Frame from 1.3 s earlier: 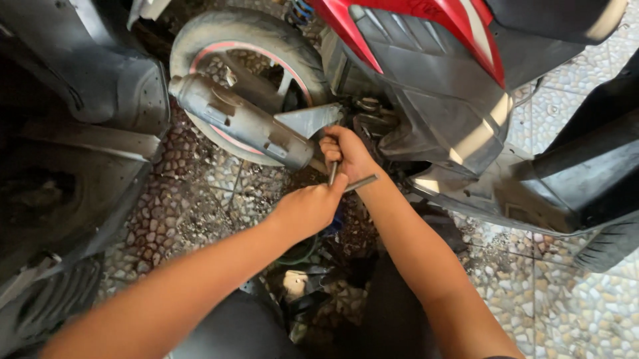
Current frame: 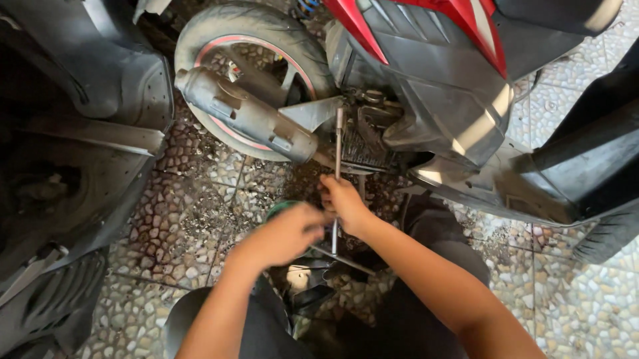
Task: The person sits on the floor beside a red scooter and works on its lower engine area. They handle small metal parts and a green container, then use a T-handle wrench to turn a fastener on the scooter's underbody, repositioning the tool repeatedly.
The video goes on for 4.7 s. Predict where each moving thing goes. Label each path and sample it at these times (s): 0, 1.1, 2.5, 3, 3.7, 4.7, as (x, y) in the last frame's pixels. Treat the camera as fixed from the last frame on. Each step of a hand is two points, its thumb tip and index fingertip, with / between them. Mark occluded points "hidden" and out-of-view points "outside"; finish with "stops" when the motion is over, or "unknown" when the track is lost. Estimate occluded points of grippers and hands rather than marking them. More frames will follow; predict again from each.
metal T-handle wrench: (336, 184) (374, 194) (361, 200) (360, 202) (355, 202) (353, 227)
left hand: (319, 236)/(327, 224) (303, 191)/(299, 180) (299, 183)/(295, 171) (282, 145)/(273, 138) (283, 161)/(276, 142) (296, 198)/(290, 174)
right hand: (324, 177)/(323, 187) (352, 220)/(337, 210) (333, 221)/(334, 210) (333, 222)/(334, 213) (347, 226)/(346, 221) (351, 245)/(360, 242)

